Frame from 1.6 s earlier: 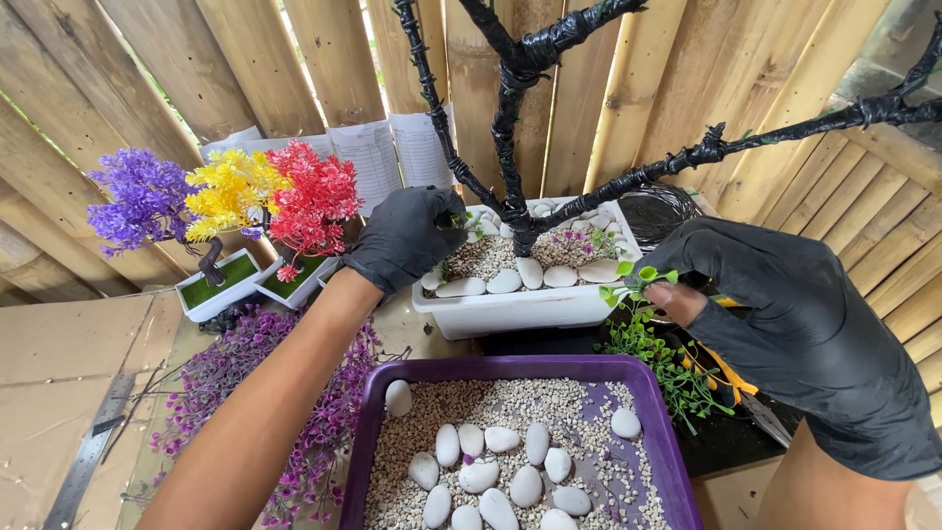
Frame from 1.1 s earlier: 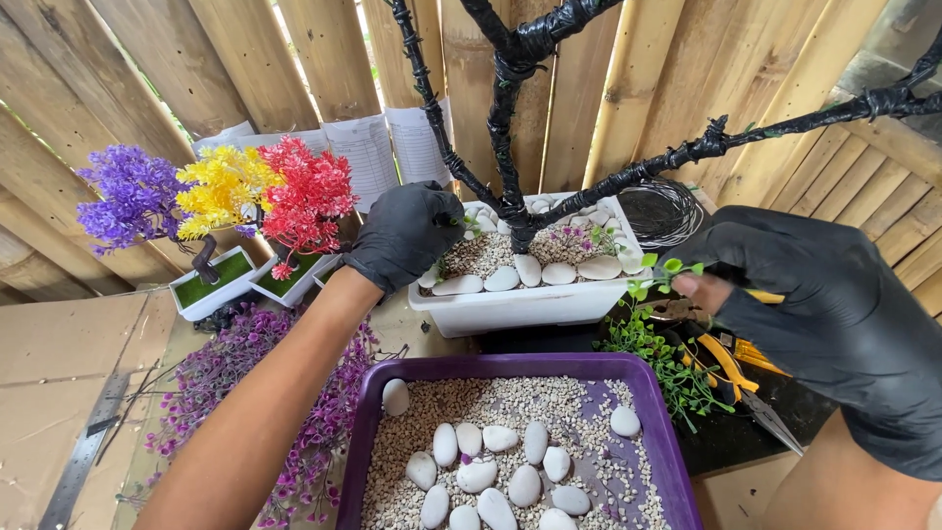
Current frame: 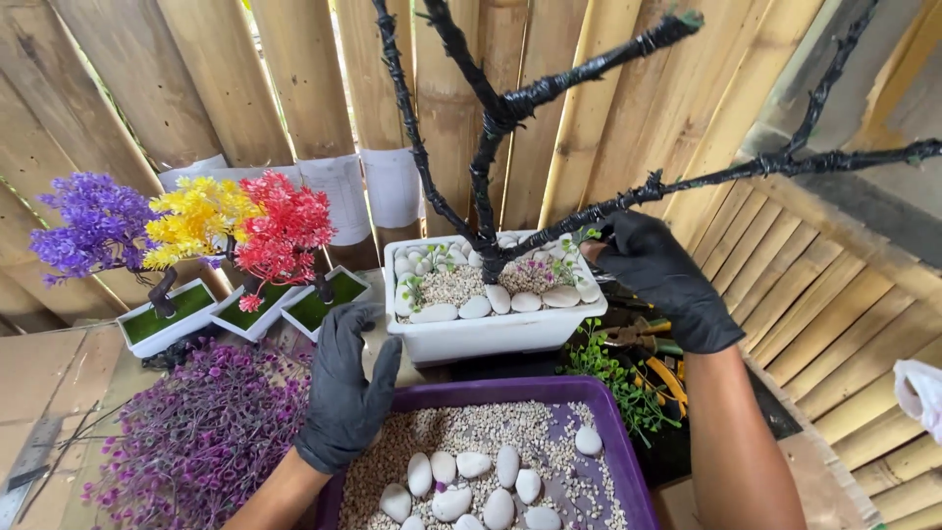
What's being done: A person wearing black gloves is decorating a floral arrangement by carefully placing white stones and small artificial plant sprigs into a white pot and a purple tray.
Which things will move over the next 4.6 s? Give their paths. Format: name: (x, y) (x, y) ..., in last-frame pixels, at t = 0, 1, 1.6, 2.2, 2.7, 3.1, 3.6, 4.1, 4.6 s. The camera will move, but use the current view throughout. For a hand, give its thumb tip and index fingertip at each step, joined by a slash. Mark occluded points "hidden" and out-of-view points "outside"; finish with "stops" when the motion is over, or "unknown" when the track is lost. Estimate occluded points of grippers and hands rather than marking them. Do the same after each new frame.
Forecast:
green leafy sprig: (586, 236) (538, 231) stops
right hand: (584, 245)/(618, 255) (557, 246)/(545, 226) (549, 242)/(546, 223) (553, 244)/(546, 227) (551, 250)/(549, 228) (554, 248)/(554, 232) (550, 249)/(551, 232) (549, 247)/(547, 229) (543, 246)/(546, 240)

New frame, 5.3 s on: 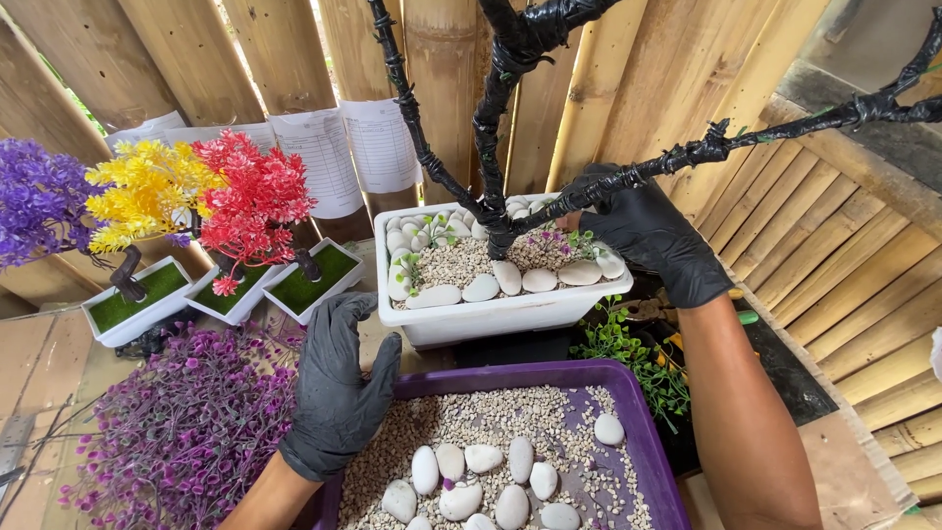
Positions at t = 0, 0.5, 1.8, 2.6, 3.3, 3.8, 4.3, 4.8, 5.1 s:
right hand: (557, 221)/(562, 206) (551, 221)/(564, 213) (581, 215)/(565, 201) (566, 225)/(550, 182) (576, 225)/(555, 184) (562, 226)/(558, 225) (557, 230)/(560, 184) (562, 217)/(551, 196) (573, 225)/(570, 189)

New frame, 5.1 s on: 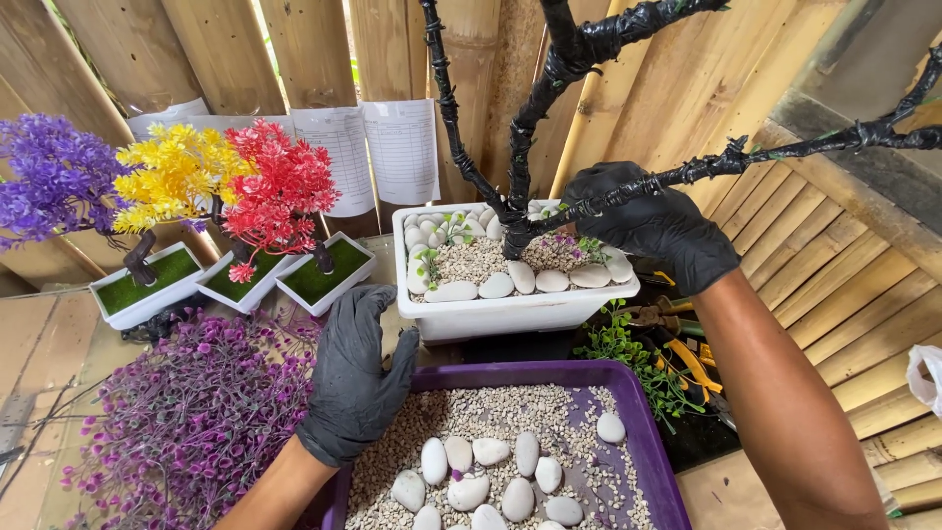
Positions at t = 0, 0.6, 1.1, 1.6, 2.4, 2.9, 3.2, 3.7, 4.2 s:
green leafy sprig: (555, 212) (580, 230) stops
left hand: (407, 325)/(398, 293) (407, 325)/(398, 293) (401, 317)/(381, 283) (447, 479)/(438, 456) outside outside outside outside outside
right hand: (582, 230)/(580, 195) (605, 212)/(600, 201) (625, 384)/(613, 364) (577, 481)/(572, 427) outside/(549, 524) outside outside outside outside

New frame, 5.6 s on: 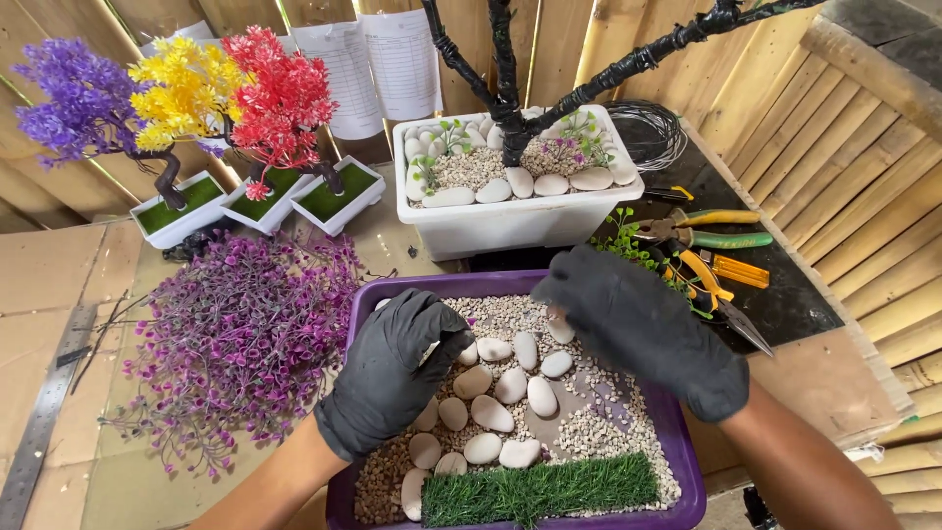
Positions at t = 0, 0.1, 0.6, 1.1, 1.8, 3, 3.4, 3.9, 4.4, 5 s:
tiny purple flower bud: (471, 319) (471, 319) (471, 319) (471, 319) (455, 319) (437, 283) (432, 283) (425, 284) stops
left hand: (466, 333)/(458, 339) (467, 332)/(454, 344) (454, 322)/(450, 339) (454, 320)/(456, 328) (452, 317)/(454, 324) (445, 306)/(448, 305) (445, 307)/(445, 309) (437, 303)/(435, 310) (437, 304)/(440, 305) (432, 300)/(432, 313)
right hand: (573, 302)/(540, 298) (596, 295)/(546, 284) (569, 294)/(564, 305) (536, 311)/(513, 289) (468, 319)/(470, 316) (457, 297)/(462, 297) (454, 296)/(459, 296) (454, 310)/(444, 285) (456, 297)/(448, 293) (457, 312)/(447, 268)

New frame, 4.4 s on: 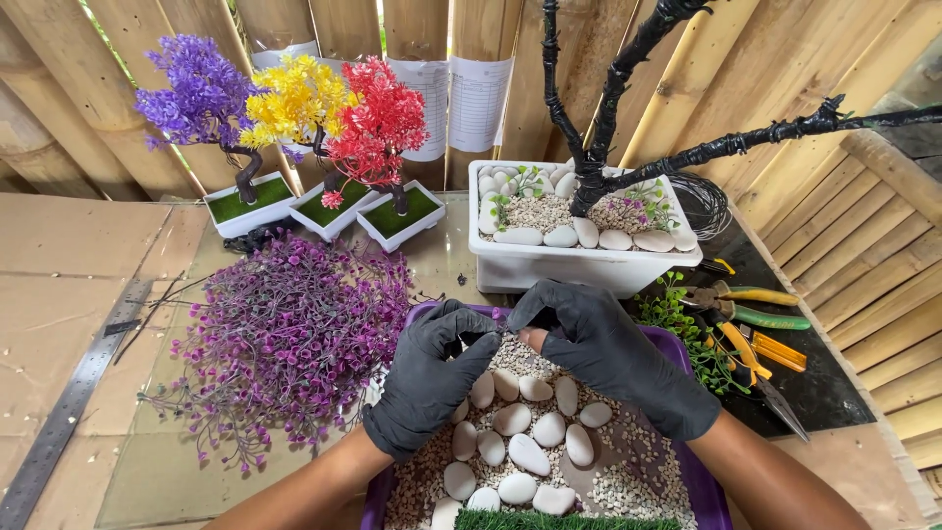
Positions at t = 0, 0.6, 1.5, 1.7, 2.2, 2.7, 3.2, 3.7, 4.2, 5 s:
tiny purple flower bud: (499, 318) (498, 319) (488, 308) (488, 308) (484, 308) (485, 311) (526, 227) (517, 194) (513, 198) (508, 199)
left hand: (499, 333)/(501, 334) (495, 329)/(492, 341) (497, 326)/(493, 317) (499, 326)/(496, 317) (494, 324)/(491, 321) (496, 324)/(491, 322) (490, 324)/(484, 314) (490, 329)/(485, 317) stops
right hand: (522, 330)/(514, 324) (521, 344)/(516, 300) (520, 324)/(501, 310) (504, 334)/(502, 309) (495, 344)/(499, 301) (490, 321)/(497, 307) (538, 231)/(549, 233) (528, 207)/(545, 215) (528, 201)/(539, 200) (524, 201)/(536, 203)

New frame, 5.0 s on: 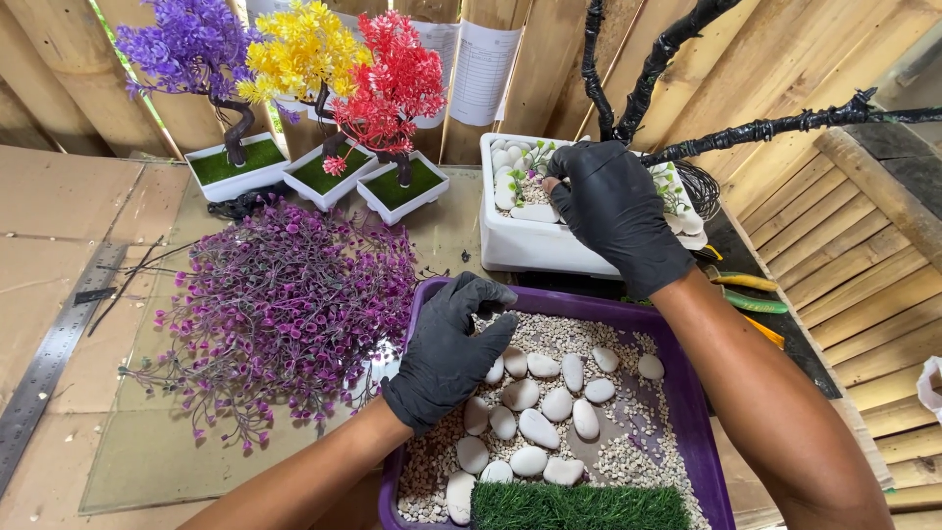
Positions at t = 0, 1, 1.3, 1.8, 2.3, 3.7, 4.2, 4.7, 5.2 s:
left hand: (515, 312)/(515, 296) (518, 313)/(515, 298) (517, 312)/(516, 298) (517, 313)/(515, 296) (516, 310)/(516, 295) (517, 375)/(517, 366) (529, 374)/(539, 375) (532, 360)/(539, 336) (448, 425)/(438, 367)
right hand: (547, 178)/(559, 181) (542, 178)/(551, 179) (540, 179)/(548, 178) (541, 178)/(548, 184) (543, 178)/(556, 181) (579, 382)/(581, 368) (595, 351)/(596, 350) (623, 321)/(621, 327) (688, 316)/(683, 274)

